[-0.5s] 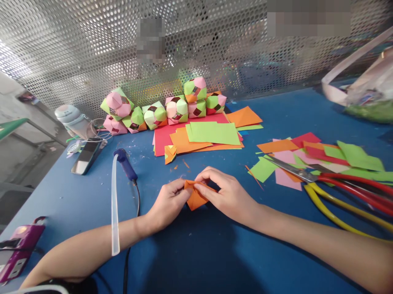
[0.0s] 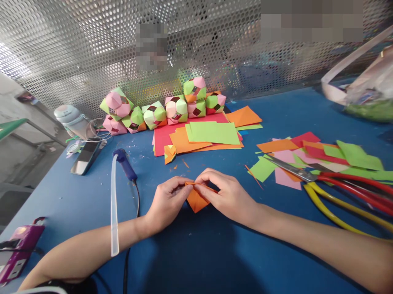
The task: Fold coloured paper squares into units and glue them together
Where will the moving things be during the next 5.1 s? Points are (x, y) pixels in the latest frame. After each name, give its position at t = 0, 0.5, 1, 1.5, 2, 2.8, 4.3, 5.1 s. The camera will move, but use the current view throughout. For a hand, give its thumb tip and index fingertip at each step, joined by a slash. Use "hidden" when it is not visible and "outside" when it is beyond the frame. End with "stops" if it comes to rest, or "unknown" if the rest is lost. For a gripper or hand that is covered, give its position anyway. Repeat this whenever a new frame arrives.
folded orange paper unit: (197, 198) (198, 198) (198, 198) (195, 189) (196, 194) (190, 190) stops
left hand: (192, 185)/(196, 186) (191, 185)/(197, 185) (192, 185)/(198, 185) (185, 179)/(188, 181) (190, 182)/(190, 183) (188, 183)/(195, 183) (188, 182)/(189, 185) (191, 186)/(190, 187)
right hand: (199, 184)/(198, 189) (200, 184)/(198, 189) (199, 183)/(198, 188) (202, 180)/(192, 183) (195, 184)/(193, 178) (194, 183)/(191, 183) (193, 184)/(191, 186) (193, 185)/(192, 189)

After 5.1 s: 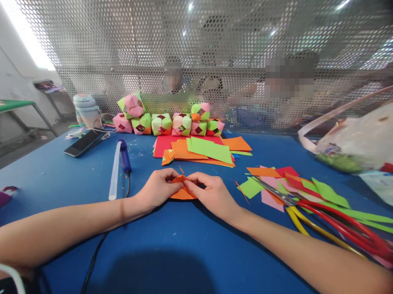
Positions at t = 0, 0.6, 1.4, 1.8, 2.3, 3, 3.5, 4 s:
folded orange paper unit: (182, 189) (185, 192) (185, 191) (183, 192) (183, 193) (185, 193) (184, 181) (177, 179)
left hand: (184, 183)/(183, 184) (183, 186)/(184, 189) (187, 184)/(188, 184) (182, 179)/(187, 184) (183, 179)/(186, 182) (184, 181)/(184, 182) (178, 180)/(175, 178) (175, 181)/(178, 173)
right hand: (187, 181)/(185, 187) (188, 182)/(185, 186) (189, 181)/(187, 186) (189, 183)/(187, 188) (188, 184)/(186, 187) (189, 183)/(187, 187) (183, 187)/(189, 191) (185, 189)/(187, 191)

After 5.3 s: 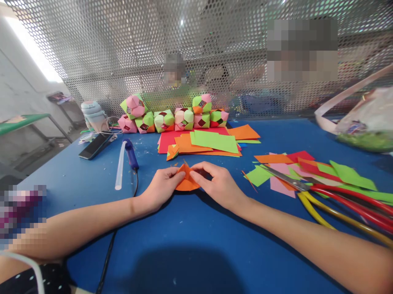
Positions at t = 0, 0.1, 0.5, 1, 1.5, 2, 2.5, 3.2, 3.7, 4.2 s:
folded orange paper unit: (187, 180) (188, 180) (190, 186) (193, 191) (180, 173) (175, 169) (171, 169) (165, 161) (165, 163) (165, 164)
stack of green and orange paper sheets: (208, 143) (208, 143) (208, 143) (208, 143) (208, 143) (208, 143) (208, 143) (201, 139) stops
left hand: (187, 173)/(191, 180) (189, 175)/(190, 183) (191, 178)/(185, 188) (191, 182)/(191, 191) (179, 168)/(184, 168) (175, 161)/(173, 151) (173, 162)/(172, 153) (168, 162)/(170, 155) (168, 164)/(171, 157) (170, 165)/(174, 159)
right hand: (193, 173)/(191, 175) (194, 173)/(192, 178) (192, 176)/(191, 179) (192, 176)/(192, 183) (202, 166)/(197, 163) (223, 156)/(218, 153) (218, 150)/(215, 149) (195, 137)/(195, 143) (202, 143)/(201, 138) (205, 147)/(204, 148)

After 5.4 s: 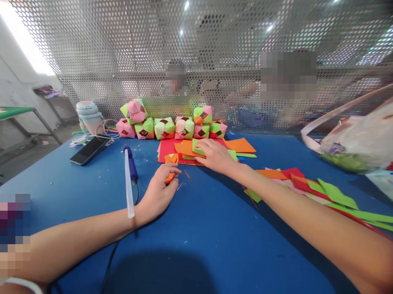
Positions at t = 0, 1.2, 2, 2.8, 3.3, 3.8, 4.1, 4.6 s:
red paper square: hidden (188, 161) (201, 149) (202, 193) (201, 185) (202, 187) (202, 188) (200, 184)
red paper square: hidden hidden hidden hidden (210, 172) (221, 163) (224, 163) (224, 169)
stack of green and orange paper sheets: (201, 149) (206, 151) (215, 154) stops
left hand: (176, 179)/(182, 175) (183, 191)/(193, 191) (184, 193)/(194, 195) (195, 191)/(198, 180) (194, 190)/(196, 189) (190, 193)/(190, 192) (191, 194)/(190, 193) (186, 192)/(185, 189)
right hand: (196, 156)/(196, 150) (197, 159)/(200, 163) (208, 140)/(208, 142) (225, 194)/(227, 191) (220, 174)/(223, 183) (229, 165)/(231, 157) (233, 161)/(239, 153) unknown

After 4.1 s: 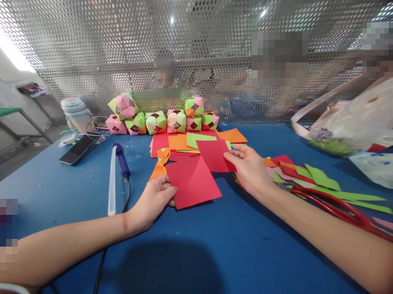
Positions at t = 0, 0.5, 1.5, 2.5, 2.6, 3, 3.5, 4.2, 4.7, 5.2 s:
red paper square: (193, 181) (190, 178) (206, 222) (202, 230) (202, 231) (203, 231) stops
red paper square: (216, 155) (215, 161) (213, 175) stops
left hand: (181, 188)/(181, 187) (176, 187)/(176, 183) (181, 204)/(191, 198) (179, 205)/(183, 211) (179, 205)/(183, 211) (178, 205)/(183, 212) (178, 206)/(184, 212) (179, 204)/(187, 212) (200, 254)/(206, 259) (198, 235)/(193, 239)

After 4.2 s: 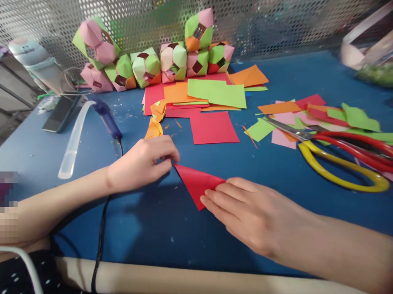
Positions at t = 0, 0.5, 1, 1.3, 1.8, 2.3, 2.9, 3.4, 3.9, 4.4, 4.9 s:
red paper square: (198, 185) (202, 182) (200, 184) (201, 184) (200, 184) (204, 185) (205, 185) (206, 182) (213, 184) (207, 168) (207, 168)
left hand: (171, 161)/(180, 169) (194, 204)/(199, 208) (192, 189)/(187, 192) (196, 190)/(191, 191) (200, 197)/(195, 189) (202, 203)/(199, 188) (199, 202)/(188, 182) (199, 201)/(182, 179) (203, 200)/(200, 177) (190, 162)/(182, 170) (184, 157)/(184, 152)
right hand: (222, 212)/(210, 211) (221, 216)/(210, 214) (220, 212)/(206, 209) (216, 202)/(206, 203) (214, 202)/(206, 203) (224, 205)/(211, 202) (241, 208)/(234, 189) (254, 203)/(259, 207) (238, 169)/(232, 172) (222, 158)/(232, 116) (222, 161)/(212, 130)

